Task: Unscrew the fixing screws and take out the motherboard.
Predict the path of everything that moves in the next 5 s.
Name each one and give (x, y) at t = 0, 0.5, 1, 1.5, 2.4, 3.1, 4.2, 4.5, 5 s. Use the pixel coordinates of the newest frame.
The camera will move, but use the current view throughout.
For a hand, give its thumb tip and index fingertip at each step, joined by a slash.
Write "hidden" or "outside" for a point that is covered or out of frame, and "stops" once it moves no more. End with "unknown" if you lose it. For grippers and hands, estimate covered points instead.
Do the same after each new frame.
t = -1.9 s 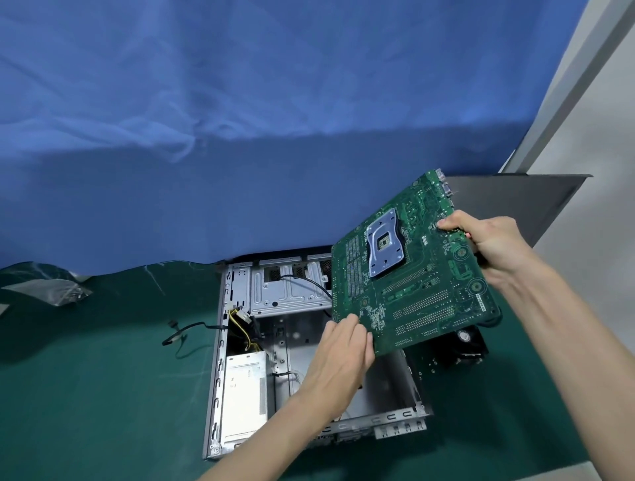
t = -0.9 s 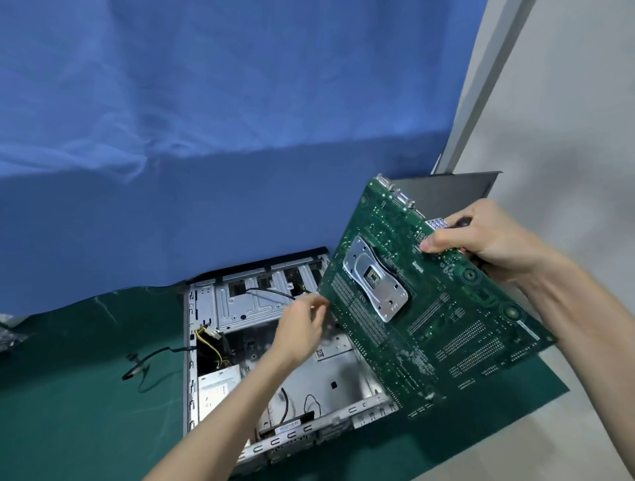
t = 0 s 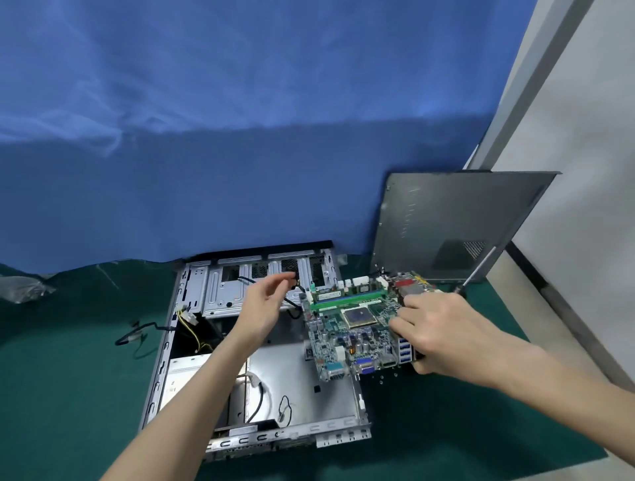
green motherboard: (370, 325) (370, 337) (401, 318) (406, 300) (402, 279) (397, 272) (348, 313) stops
screwdriver with dark handle: (464, 285) (465, 301) (487, 289) (510, 278) hidden hidden (451, 310) (450, 314) (448, 305)
black front-panel cable: (283, 299) (253, 295) (247, 287) (254, 290) (253, 290) (264, 297) (239, 295) stops
left hand: (286, 282)/(296, 274) (305, 292)/(310, 289) (325, 293)/(315, 298) (333, 298)/(321, 305) (335, 306)/(328, 319) (330, 299)/(319, 316) (282, 301)/(264, 304) (281, 295)/(267, 302) (277, 291)/(266, 305)
right hand: (447, 365)/(429, 346) (432, 341)/(419, 342) (475, 341)/(454, 313) (463, 314)/(462, 284) (473, 257)/(456, 249) (470, 257)/(454, 245) (433, 351)/(391, 311) (436, 340)/(396, 317) (307, 307)/(289, 293)

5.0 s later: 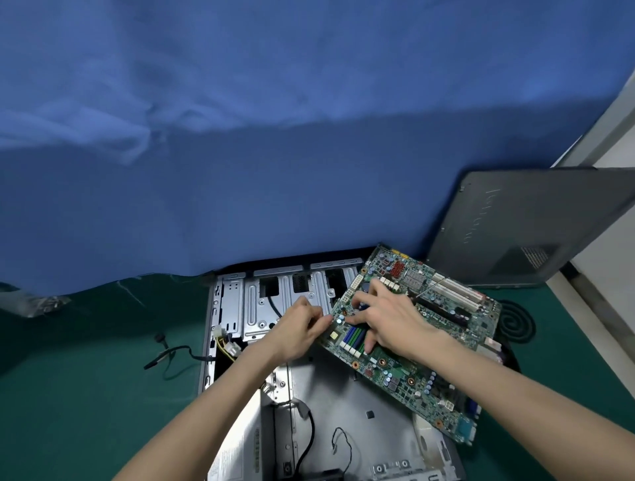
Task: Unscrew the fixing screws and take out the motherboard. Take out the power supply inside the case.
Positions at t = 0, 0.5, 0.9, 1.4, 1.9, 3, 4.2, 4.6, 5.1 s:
green motherboard: (415, 339) (411, 340) (416, 340) (452, 346) (610, 366) (580, 375) (570, 379) stops
screwdriver with dark handle: (547, 338) (546, 329) (545, 321) (603, 352) outside outside (338, 451) (342, 460) (358, 452)
black front-panel cable: (279, 314) (296, 327) (309, 337) stops
left hand: (332, 315)/(319, 332) (313, 315)/(304, 301) (373, 351)/(371, 332) (395, 309)/(395, 300) (460, 365)/(453, 331) (453, 377)/(444, 356) outside/(238, 453) outside/(235, 450) outside/(248, 422)
right hand: (365, 331)/(342, 314) (358, 338)/(340, 312) (481, 395)/(443, 341) (541, 390)/(518, 365) outside (564, 425)/(585, 402) outside outside outside/(290, 454)

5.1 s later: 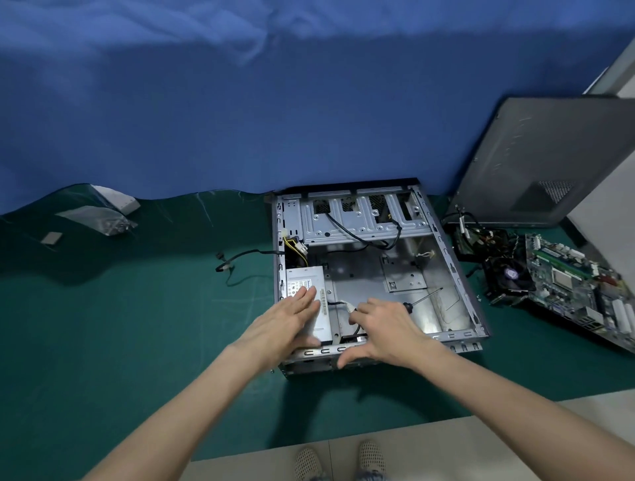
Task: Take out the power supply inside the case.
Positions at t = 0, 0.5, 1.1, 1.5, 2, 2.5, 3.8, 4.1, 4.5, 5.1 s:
grey power supply box: (308, 303) (307, 296) (306, 298) (319, 296) (358, 279) (335, 232) (201, 299) (222, 297) (230, 296) (230, 296)
screwdriver with dark handle: (412, 305) (432, 299) (439, 302) (439, 305) (454, 290) (473, 237) (346, 286) (350, 280) (344, 268) (421, 246)
left hand: (322, 338)/(320, 289) (315, 325)/(322, 276) (308, 331)/(332, 260) (324, 329)/(324, 265) (377, 282)/(357, 237) (341, 226)/(330, 182) (200, 337)/(223, 274) (216, 328)/(245, 273) (288, 255)/(275, 257) (435, 243)/(440, 249)
right hand: (335, 364)/(352, 317) (362, 309)/(391, 323) (381, 309)/(402, 328) (380, 310)/(403, 329) (380, 310)/(406, 304) (354, 290)/(373, 215) (279, 284)/(274, 268) (284, 289)/(279, 275) (311, 299)/(294, 292) (429, 275)/(438, 256)

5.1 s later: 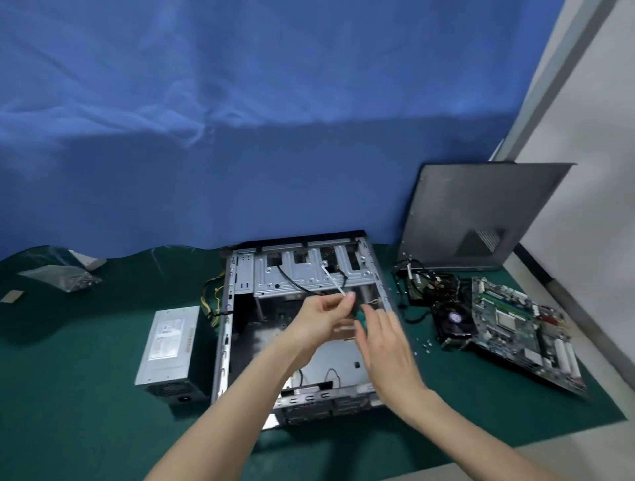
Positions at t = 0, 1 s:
screwdriver with dark handle: (347, 300) (420, 348)
left hand: (355, 298)/(364, 303) (318, 359)/(318, 366)
right hand: (356, 328)/(364, 309) (424, 359)/(434, 357)

